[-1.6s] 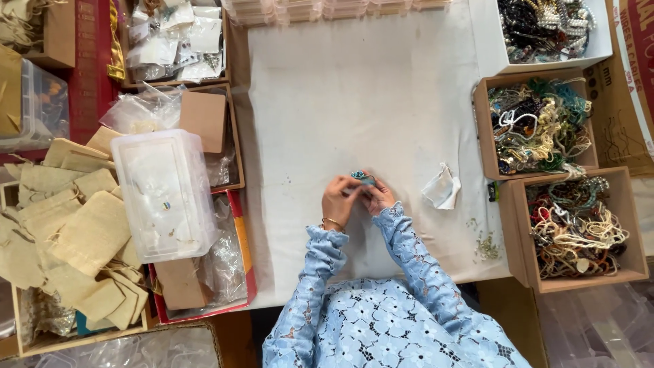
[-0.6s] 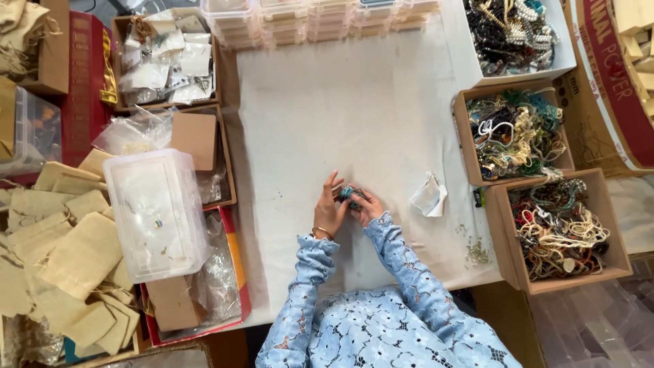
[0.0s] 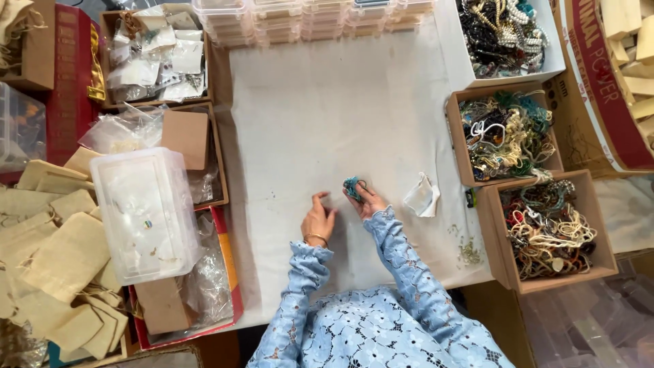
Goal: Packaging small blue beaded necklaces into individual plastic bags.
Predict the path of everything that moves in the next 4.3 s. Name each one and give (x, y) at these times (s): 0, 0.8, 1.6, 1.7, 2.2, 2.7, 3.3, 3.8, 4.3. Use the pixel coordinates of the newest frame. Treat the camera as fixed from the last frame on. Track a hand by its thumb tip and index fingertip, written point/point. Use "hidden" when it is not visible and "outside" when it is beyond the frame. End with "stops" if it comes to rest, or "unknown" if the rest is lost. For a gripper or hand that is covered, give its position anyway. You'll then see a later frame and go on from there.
blue beaded necklace: (353, 187) (375, 193) (380, 195) (381, 195) (380, 195) (379, 188) (372, 197) (373, 199) (377, 203)
left hand: (337, 210)/(325, 194) (364, 212)/(353, 177) (364, 199)/(351, 177) (361, 197)/(350, 180) (345, 188)/(345, 188) (351, 200)/(347, 198) (363, 207)/(360, 203) (358, 203)/(351, 192) (362, 202)/(360, 198)
right hand: (360, 188)/(357, 182) (382, 193)/(380, 188) (386, 194)/(381, 186) (386, 194)/(381, 186) (386, 194)/(382, 187) (387, 186)/(384, 180) (379, 195)/(377, 189) (378, 198)/(377, 192) (375, 201)/(375, 195)

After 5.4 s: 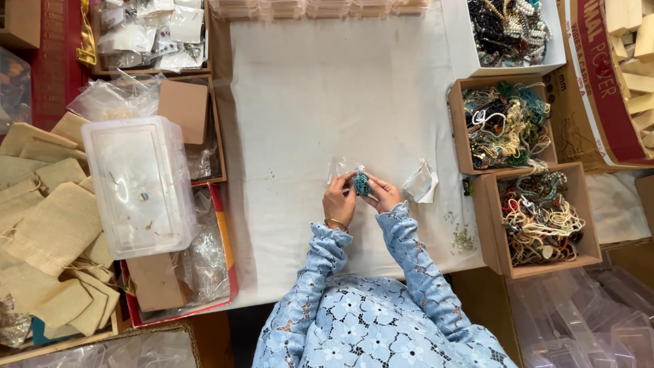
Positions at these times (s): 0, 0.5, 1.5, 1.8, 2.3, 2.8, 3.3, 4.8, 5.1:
small clear zip bag: (343, 171) (344, 176) (355, 182) (353, 181) (361, 183) (361, 186) (356, 180) (361, 179) (365, 184)

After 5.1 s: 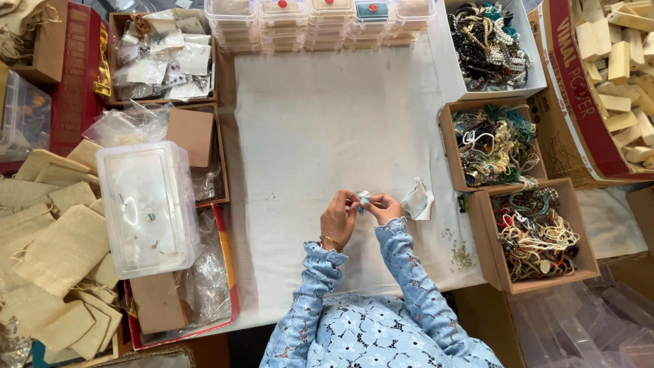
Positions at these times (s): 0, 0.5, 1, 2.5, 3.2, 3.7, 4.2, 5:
blue beaded necklace: (362, 202) (361, 203) (347, 198) (363, 206) (361, 207) (353, 193) (352, 199) (349, 203)
left hand: (356, 201)/(353, 199) (368, 203)/(360, 197) (345, 196)/(343, 188) (316, 197)/(323, 191) (317, 199)/(324, 193) (328, 196)/(339, 183) (345, 193)/(349, 186) (343, 197)/(344, 189)
right hand: (363, 202)/(366, 199) (369, 201)/(370, 192) (379, 189)/(378, 184) (373, 195)/(372, 192) (375, 188)/(376, 184) (378, 186)/(372, 182) (363, 194)/(371, 188) (365, 197)/(366, 189)

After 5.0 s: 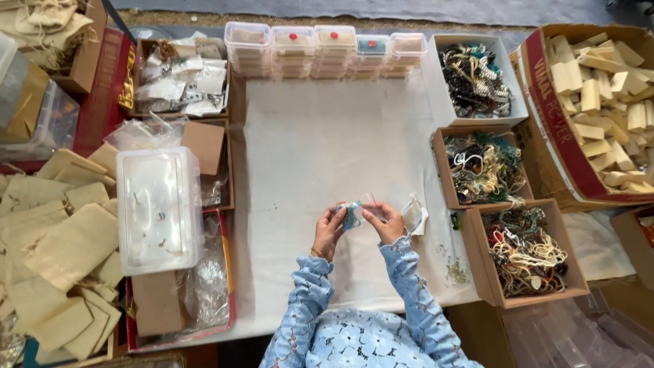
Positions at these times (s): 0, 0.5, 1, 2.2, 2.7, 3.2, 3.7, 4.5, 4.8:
blue beaded necklace: (348, 216) (356, 222) (362, 225) (383, 197) (339, 220) (339, 224) (348, 228) (340, 219) (338, 220)
small clear zip bag: (356, 213) (362, 220) (367, 222) (383, 197) (340, 217) (345, 219) (352, 222) (339, 213) (338, 214)
left hand: (343, 209)/(344, 203) (351, 215)/(352, 210) (367, 221)/(362, 210) (325, 229)/(326, 221) (313, 206)/(318, 200) (334, 215)/(337, 210) (345, 221)/(345, 213) (341, 219)/(340, 216) (336, 214)/(334, 211)
right hand: (364, 210)/(364, 203) (367, 217)/(371, 216) (377, 214)/(374, 214) (383, 201)/(379, 195) (354, 214)/(347, 204) (346, 219)/(344, 214) (353, 218)/(349, 214) (351, 207)/(353, 191) (351, 217)/(348, 210)

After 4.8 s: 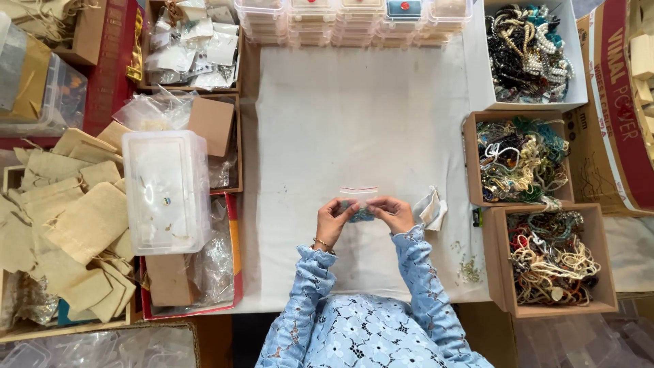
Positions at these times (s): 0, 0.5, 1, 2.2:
right hand: (371, 208)/(369, 201) (382, 212)/(376, 205) (386, 205)/(376, 195) (372, 210)/(374, 197)

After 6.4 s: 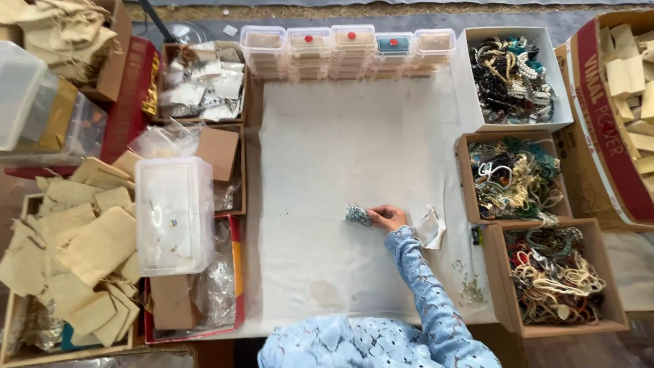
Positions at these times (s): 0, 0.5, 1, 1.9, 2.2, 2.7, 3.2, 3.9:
blue beaded necklace: (357, 214) (357, 218) (362, 218) (360, 219) (359, 221) (310, 204) (312, 203) (316, 200)
small clear zip bag: (357, 214) (357, 218) (362, 218) (360, 219) (359, 221) (310, 204) (312, 203) (316, 200)
right hand: (371, 212)/(371, 210) (371, 215)/(371, 212) (375, 215)/(374, 212) (369, 216)/(369, 212) (370, 215)/(370, 211) (374, 211)/(371, 211) (375, 213)/(372, 213) (405, 222)/(409, 214)

